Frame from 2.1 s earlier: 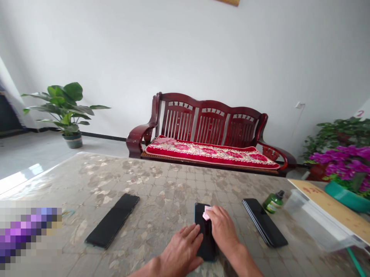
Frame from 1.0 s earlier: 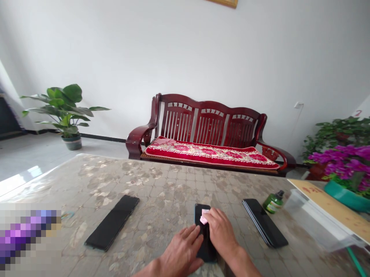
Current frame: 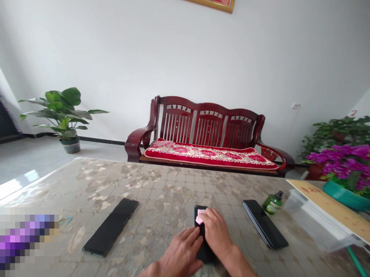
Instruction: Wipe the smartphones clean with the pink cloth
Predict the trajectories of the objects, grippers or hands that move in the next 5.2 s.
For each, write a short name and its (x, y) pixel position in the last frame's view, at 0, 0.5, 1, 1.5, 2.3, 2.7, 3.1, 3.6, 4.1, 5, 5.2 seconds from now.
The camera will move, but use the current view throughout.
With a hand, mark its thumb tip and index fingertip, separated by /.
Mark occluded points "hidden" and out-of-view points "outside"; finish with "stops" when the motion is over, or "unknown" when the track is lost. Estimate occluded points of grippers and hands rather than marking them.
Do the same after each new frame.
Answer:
pink cloth: (200, 217) (199, 215) (197, 217) (196, 218) (195, 222) (194, 221) (195, 222) (199, 221) (199, 223) (201, 224) (202, 221)
right hand: (204, 219)/(198, 222) (204, 218)/(196, 220) (202, 217)/(196, 221) (200, 219)/(194, 223) (199, 221)/(193, 226) (198, 220)/(193, 226) (201, 221)/(195, 227) (204, 220)/(198, 225) stops

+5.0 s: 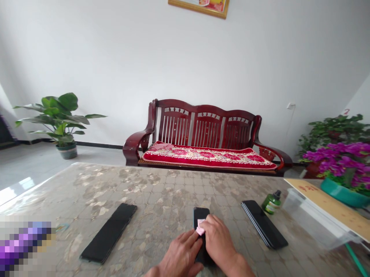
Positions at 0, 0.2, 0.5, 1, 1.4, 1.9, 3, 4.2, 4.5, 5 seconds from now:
pink cloth: (201, 227) (202, 224) (203, 227) (205, 227) (205, 226) (207, 226) (209, 223) (209, 213) (211, 212) (208, 214)
smartphone with blue gradient back: (203, 235) (203, 236) (203, 236) (203, 235) (203, 235) (204, 235) (204, 235) (200, 238) (203, 237) (194, 223)
left hand: (201, 268)/(203, 245) (202, 268)/(203, 245) (202, 268)/(203, 243) (202, 269)/(202, 243) (202, 269)/(202, 243) (199, 265)/(203, 243) (200, 267)/(203, 242) (189, 247)/(207, 221) (192, 246)/(200, 219) (188, 237)/(186, 216)
right hand: (206, 226)/(199, 232) (206, 223)/(200, 229) (208, 226)/(202, 233) (212, 226)/(203, 231) (213, 225)/(205, 229) (216, 231)/(207, 229) (211, 224)/(206, 223) (209, 214)/(206, 212) (212, 214)/(209, 209) (213, 216)/(206, 212)

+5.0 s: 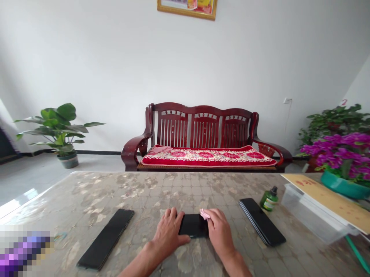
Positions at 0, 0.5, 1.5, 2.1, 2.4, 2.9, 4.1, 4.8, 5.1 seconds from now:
pink cloth: (205, 215) (202, 218) (203, 222) (195, 229) (205, 224) (208, 219) (208, 209) (201, 213) (204, 211)
smartphone with blue gradient back: (191, 225) (189, 226) (189, 227) (189, 226) (190, 227) (191, 225) (191, 221) (196, 217) (194, 219)
left hand: (185, 239)/(183, 218) (183, 240)/(185, 218) (186, 239)/(185, 220) (188, 238)/(184, 221) (184, 242)/(185, 220) (181, 239)/(188, 223) (185, 223)/(186, 225) stops
right hand: (210, 217)/(203, 213) (206, 221)/(198, 220) (206, 226)/(198, 224) (202, 230)/(194, 230) (210, 226)/(202, 224) (214, 222)/(205, 218) (212, 214)/(205, 205) (207, 215)/(200, 208) (208, 214)/(201, 207)

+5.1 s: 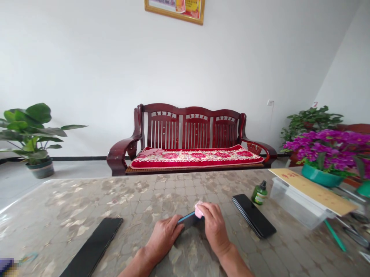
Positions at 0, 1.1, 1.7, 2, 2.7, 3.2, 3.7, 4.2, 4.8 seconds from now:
pink cloth: (199, 209) (192, 216) (213, 213) (213, 207) (210, 209) (206, 209) (207, 208) (209, 209) (210, 212)
smartphone with blue gradient back: (188, 219) (189, 220) (191, 218) (191, 218) (190, 219) (190, 222) (198, 218) (198, 213) (197, 213)
left hand: (181, 223)/(183, 223) (181, 223)/(182, 223) (179, 221)/(180, 222) (180, 221)/(182, 223) (179, 220)/(180, 218) (183, 221)/(181, 214) (196, 230)/(197, 218) (197, 211)/(196, 210) (195, 210)/(196, 208)
right hand: (203, 213)/(196, 206) (199, 216)/(192, 210) (213, 209)/(208, 211) (213, 207)/(209, 204) (210, 207)/(205, 205) (207, 210)/(202, 207) (210, 211)/(204, 206) (210, 212)/(203, 210) (209, 212)/(203, 206)

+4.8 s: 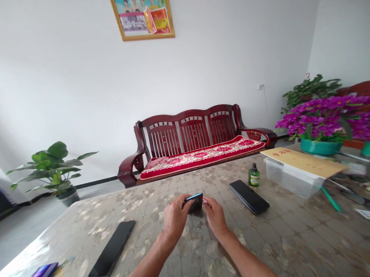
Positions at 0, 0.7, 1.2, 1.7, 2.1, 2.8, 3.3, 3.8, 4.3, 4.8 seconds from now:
pink cloth: (205, 201) (198, 197) (195, 200) (197, 201) (200, 203) (199, 205) (192, 209) (188, 216) (188, 222) (189, 225)
smartphone with blue gradient back: (193, 203) (182, 209) (181, 214) (186, 216) (185, 212) (179, 213) (178, 219) (179, 219) stops
left hand: (190, 201)/(191, 199) (169, 213)/(168, 215) (166, 223)/(165, 224) (187, 212)/(187, 213) (191, 205)/(191, 206) (173, 214)/(173, 213) (173, 224)/(176, 223) (175, 223)/(178, 222) (176, 225)/(180, 222) (177, 227)/(182, 225)
right hand: (204, 200)/(199, 197) (201, 199)/(197, 196) (198, 200)/(194, 199) (199, 201)/(195, 200) (201, 204)/(196, 201) (200, 204)/(197, 210) (194, 209)/(187, 207) (191, 215)/(186, 216) (191, 219)/(187, 223) (192, 220)/(186, 221)

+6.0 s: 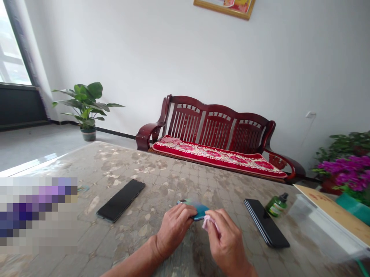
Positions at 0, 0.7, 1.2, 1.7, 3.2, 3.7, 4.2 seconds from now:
pink cloth: (208, 222) (210, 220) (201, 221) (213, 214) (207, 217) (210, 208) (198, 222)
left hand: (193, 216)/(197, 217) (192, 216)/(197, 216) (191, 214)/(196, 214) (190, 213)/(195, 213) (189, 229)/(205, 230) (195, 233)/(196, 211) (197, 235)/(194, 206)
right hand: (211, 222)/(204, 218) (213, 220)/(205, 214) (210, 218)/(202, 213) (216, 212)/(210, 208) (210, 219)/(204, 220) (211, 209)/(209, 207) (203, 224)/(194, 227)

